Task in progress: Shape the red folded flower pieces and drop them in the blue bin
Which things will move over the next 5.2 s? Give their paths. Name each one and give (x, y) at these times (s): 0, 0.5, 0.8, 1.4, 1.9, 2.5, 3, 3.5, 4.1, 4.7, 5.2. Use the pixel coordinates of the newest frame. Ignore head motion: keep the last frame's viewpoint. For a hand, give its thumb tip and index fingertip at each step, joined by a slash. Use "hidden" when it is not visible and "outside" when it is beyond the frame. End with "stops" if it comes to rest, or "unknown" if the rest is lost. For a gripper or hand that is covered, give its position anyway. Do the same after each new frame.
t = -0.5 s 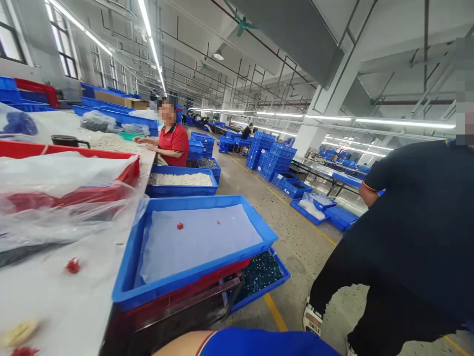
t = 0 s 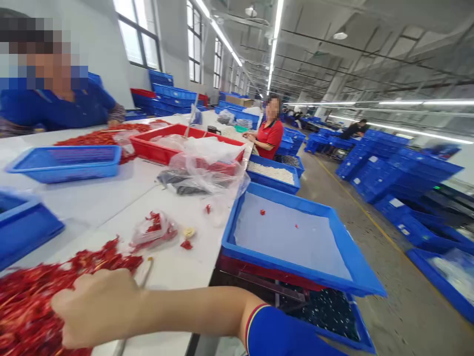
red folded flower piece: hidden hidden hidden hidden hidden hidden hidden (57, 341) outside outside outside

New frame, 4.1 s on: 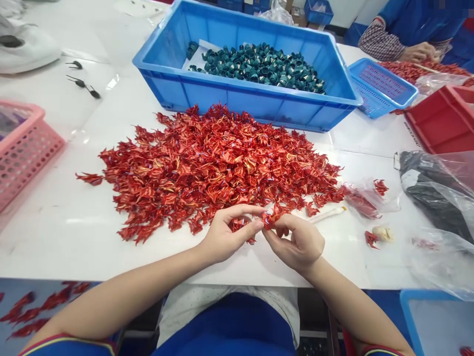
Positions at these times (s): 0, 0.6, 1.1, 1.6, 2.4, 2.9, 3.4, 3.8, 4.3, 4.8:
red folded flower piece: (270, 219) (269, 218) (309, 197) (381, 183) hidden hidden hidden hidden hidden hidden
left hand: (270, 226)/(269, 216) (262, 216)/(272, 213) (267, 220)/(267, 214) (268, 221)/(260, 223) (267, 221)/(259, 223) (272, 222)/(261, 226) (270, 226)/(257, 238) (269, 225)/(258, 239) (267, 218)/(259, 236) (268, 220)/(258, 235)
right hand: (261, 220)/(268, 232) (274, 229)/(277, 223) (303, 201)/(310, 202) (380, 184)/(383, 186) (318, 198)/(321, 194) (277, 222)/(283, 201) (269, 223)/(275, 209) (264, 234)/(267, 202) (266, 229)/(263, 211) (265, 232)/(263, 212)

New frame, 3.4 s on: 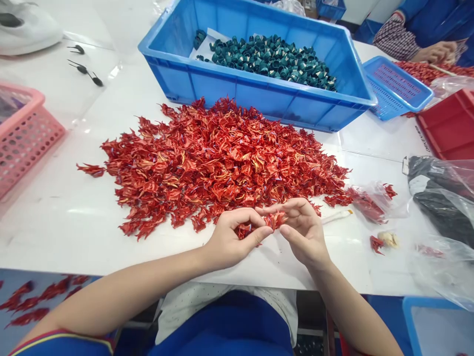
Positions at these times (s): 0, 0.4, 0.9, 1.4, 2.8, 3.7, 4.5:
red folded flower piece: (274, 221) (276, 223) (276, 223) (277, 225) (392, 193) stops
red folded flower piece: hidden hidden hidden hidden (330, 176) (277, 218) (275, 219)
left hand: (279, 228)/(264, 239) (277, 227)/(265, 241) (277, 220)/(265, 237) (278, 222)/(265, 236) (273, 228)/(269, 227) (272, 221)/(266, 224) (274, 215)/(260, 229)
right hand: (279, 226)/(284, 210) (272, 236)/(277, 203) (274, 232)/(272, 212) (272, 234)/(272, 213) (325, 179)/(321, 172) (281, 221)/(274, 220) (280, 222)/(281, 228)

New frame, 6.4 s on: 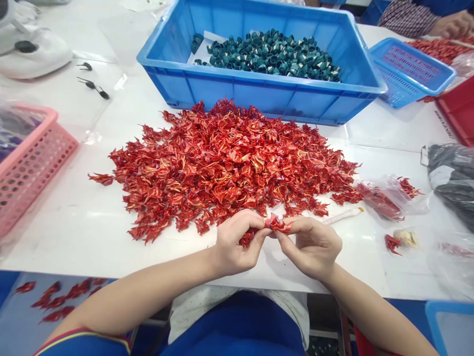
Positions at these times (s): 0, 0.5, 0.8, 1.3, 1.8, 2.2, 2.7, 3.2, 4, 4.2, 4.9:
red folded flower piece: hidden hidden hidden hidden hidden hidden (309, 196) (311, 195) (282, 218) (283, 222) (282, 223)
left hand: (268, 229)/(267, 235) (271, 229)/(271, 234) (273, 224)/(268, 234) (277, 219)/(264, 231) (278, 221)/(265, 230) (283, 230)/(277, 217) (280, 226)/(264, 225) (277, 221)/(264, 229) (281, 225)/(272, 227) (281, 228)/(271, 226) (278, 228)/(266, 230)
right hand: (276, 232)/(280, 235) (274, 230)/(298, 224) (277, 226)/(296, 215) (281, 224)/(288, 203) (277, 229)/(287, 205) (275, 232)/(280, 207) (298, 193)/(301, 188) (302, 190)/(304, 187) (281, 224)/(283, 225) (281, 230)/(278, 227) (278, 238)/(272, 242)

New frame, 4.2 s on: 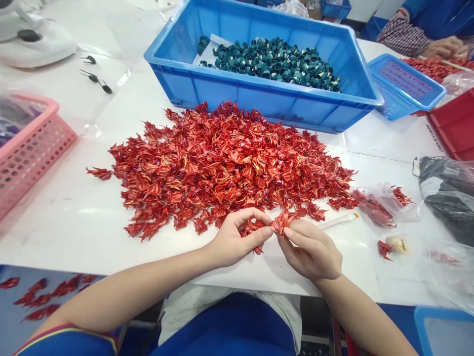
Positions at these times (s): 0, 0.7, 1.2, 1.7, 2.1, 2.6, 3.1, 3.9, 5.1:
long white stick tool with yellow tip: (333, 222) (333, 222) (333, 222) (333, 222) (333, 222) (333, 222) (338, 252) (351, 330) (315, 331)
red folded flower piece: (281, 223) (280, 225) (277, 224) (275, 227) (274, 219) (274, 223) (271, 221) (270, 215) (271, 216)
left hand: (281, 229)/(270, 228) (278, 229)/(265, 232) (269, 228)/(268, 227) (267, 228)/(265, 232) (263, 224)/(268, 228) (274, 229)/(262, 235) (275, 227)/(260, 223) (271, 222)/(263, 227) (269, 222)/(263, 229)
right hand: (280, 232)/(277, 229) (275, 240)/(270, 243) (274, 229)/(278, 232) (273, 232)/(277, 232) (274, 227)/(293, 223) (350, 223)/(339, 214) (365, 228)/(357, 230) (281, 230)/(288, 250) (274, 231)/(279, 251)

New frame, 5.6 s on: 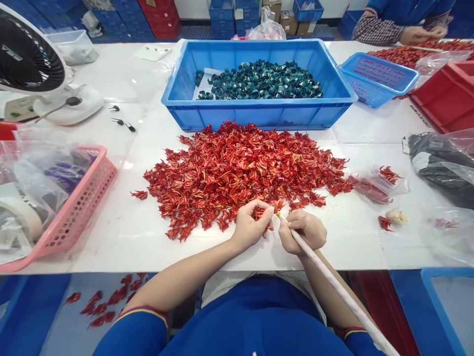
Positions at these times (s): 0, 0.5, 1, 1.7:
long white stick tool with yellow tip: (342, 293) (336, 288) (335, 283) (334, 281)

